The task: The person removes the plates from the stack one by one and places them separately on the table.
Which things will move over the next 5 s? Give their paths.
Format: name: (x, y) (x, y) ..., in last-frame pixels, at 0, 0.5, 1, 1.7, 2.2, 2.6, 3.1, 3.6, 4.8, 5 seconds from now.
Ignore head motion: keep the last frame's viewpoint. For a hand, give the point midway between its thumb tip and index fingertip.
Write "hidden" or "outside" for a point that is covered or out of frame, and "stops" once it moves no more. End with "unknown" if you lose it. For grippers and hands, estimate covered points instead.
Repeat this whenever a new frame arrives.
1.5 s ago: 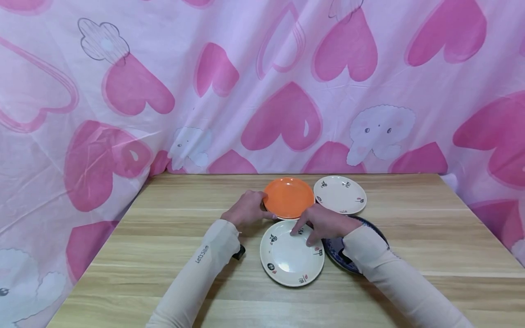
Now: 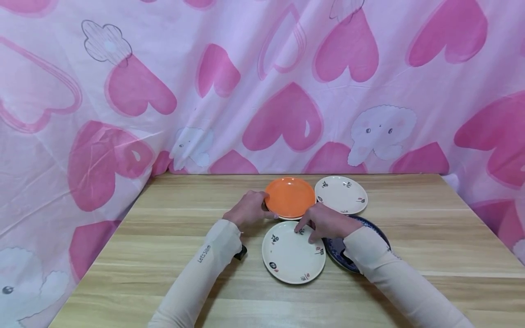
orange plate: (290, 197) (290, 197) (290, 197) (289, 197) (288, 198) (287, 198) (284, 198) (279, 197) (269, 194) (267, 193)
left hand: (275, 214) (275, 214) (275, 214) (273, 201) (271, 199) (271, 199) (268, 199) (263, 197) (251, 194) (249, 194)
right hand: (304, 240) (304, 239) (305, 215) (313, 196) (311, 200) stops

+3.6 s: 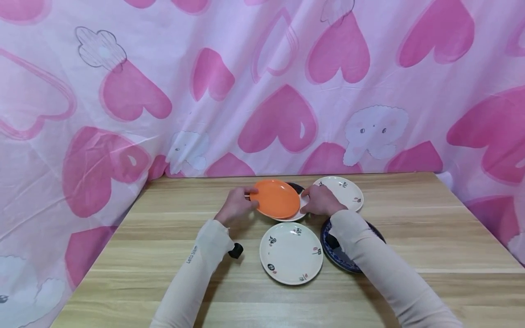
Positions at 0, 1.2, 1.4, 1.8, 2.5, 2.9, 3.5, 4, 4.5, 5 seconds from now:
orange plate: (276, 199) (265, 196) (263, 194) (256, 197) (237, 200) stops
left hand: (259, 199) (248, 196) (246, 196) (239, 198) (219, 202) stops

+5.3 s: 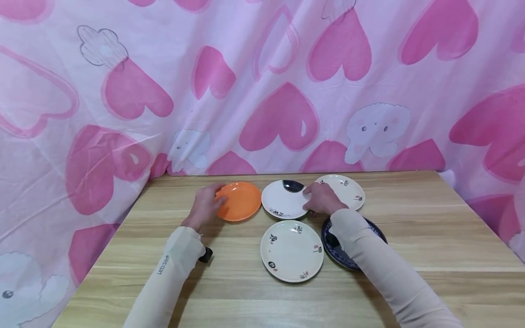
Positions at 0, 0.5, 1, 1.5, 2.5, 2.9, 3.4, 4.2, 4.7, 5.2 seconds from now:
white plate with a black patch: (285, 200) (285, 200) (285, 200) (285, 200) (286, 200) (285, 200) (283, 201) (276, 201) (269, 194) (263, 194)
left hand: (225, 192) (244, 191) (258, 193) (263, 204) (268, 210) (267, 204) (267, 205) (259, 203) (252, 197) (245, 196)

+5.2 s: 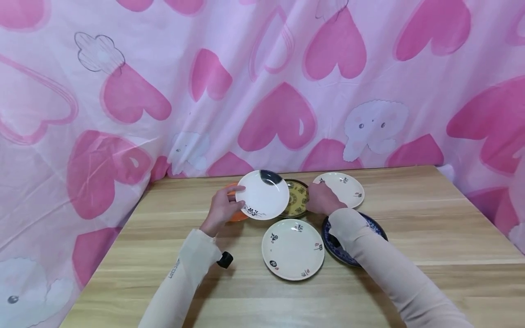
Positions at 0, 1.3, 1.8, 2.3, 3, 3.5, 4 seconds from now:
white plate with a black patch: (262, 194) (252, 209) (247, 215) (241, 224) (236, 237) (230, 246) (231, 246)
left hand: (245, 197) (232, 209) (228, 215) (222, 222) (218, 231) (213, 237) (216, 236)

